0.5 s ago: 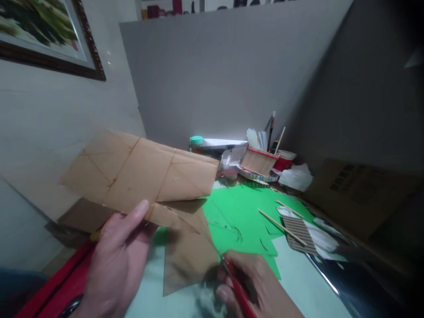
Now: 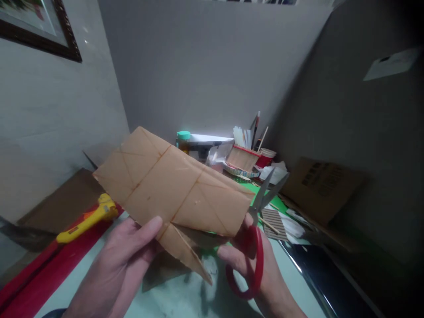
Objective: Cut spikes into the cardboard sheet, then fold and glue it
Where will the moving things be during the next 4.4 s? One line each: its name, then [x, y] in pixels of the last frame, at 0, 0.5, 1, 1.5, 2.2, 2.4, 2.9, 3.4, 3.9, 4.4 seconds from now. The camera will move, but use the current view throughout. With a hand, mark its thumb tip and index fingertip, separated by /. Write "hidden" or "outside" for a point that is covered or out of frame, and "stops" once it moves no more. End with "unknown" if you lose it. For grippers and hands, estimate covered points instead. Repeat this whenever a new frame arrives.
cardboard sheet with orange lines: [171, 190] [173, 192] [176, 192] [139, 161] [173, 206] [185, 214] [193, 224] [204, 218] [199, 221] [210, 216]
red-handled scissors: [252, 237] [250, 249] [246, 246] [245, 242] [245, 246] [261, 283] [255, 237] [259, 240] [254, 242] [263, 236]
small triangular cardboard scrap: [202, 240] [200, 250] [196, 248] [202, 246] [219, 294] outside outside outside stops
left hand: [162, 218]/[160, 197] [169, 216]/[167, 201] [161, 209]/[160, 198] [126, 196]/[127, 182] [152, 213]/[150, 200] [158, 218]/[170, 203] [172, 227]/[184, 223] [175, 233]/[185, 241] [179, 236]/[181, 247] unknown
right hand: [217, 246]/[222, 219] [206, 256]/[209, 213] [202, 252]/[206, 231] [211, 246]/[223, 243] [228, 257]/[223, 264] [223, 300]/[215, 294] [241, 239]/[230, 258] [226, 245]/[214, 221] [222, 252]/[210, 222] [234, 243]/[218, 213]

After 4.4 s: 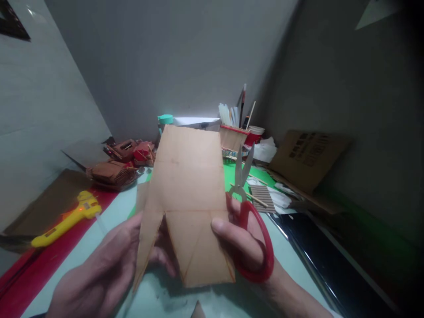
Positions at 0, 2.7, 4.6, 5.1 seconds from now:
cardboard sheet with orange lines: [189, 199] [152, 199] hidden hidden
red-handled scissors: [245, 212] [261, 197] [195, 244] [196, 245]
right hand: [214, 224]/[198, 195] [236, 194]/[237, 208] [181, 278]/[187, 272] [184, 279]/[190, 272]

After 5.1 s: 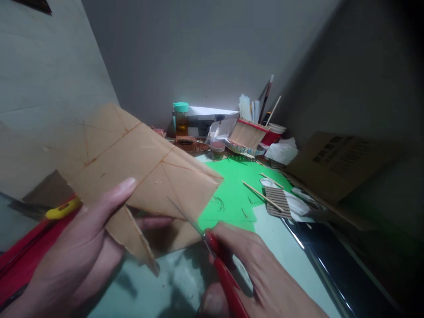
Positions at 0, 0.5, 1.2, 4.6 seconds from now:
cardboard sheet with orange lines: hidden [140, 171] [133, 164] [141, 175]
red-handled scissors: [211, 243] [210, 245] [203, 237] [216, 248]
right hand: [198, 277]/[203, 270] [203, 257]/[210, 271] [196, 241]/[207, 256] [189, 279]/[178, 241]

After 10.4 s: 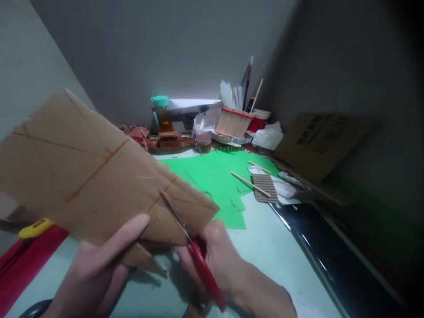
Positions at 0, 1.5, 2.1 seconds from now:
right hand: [178, 249]/[173, 258] [174, 282]/[171, 239] [172, 258]/[174, 269]

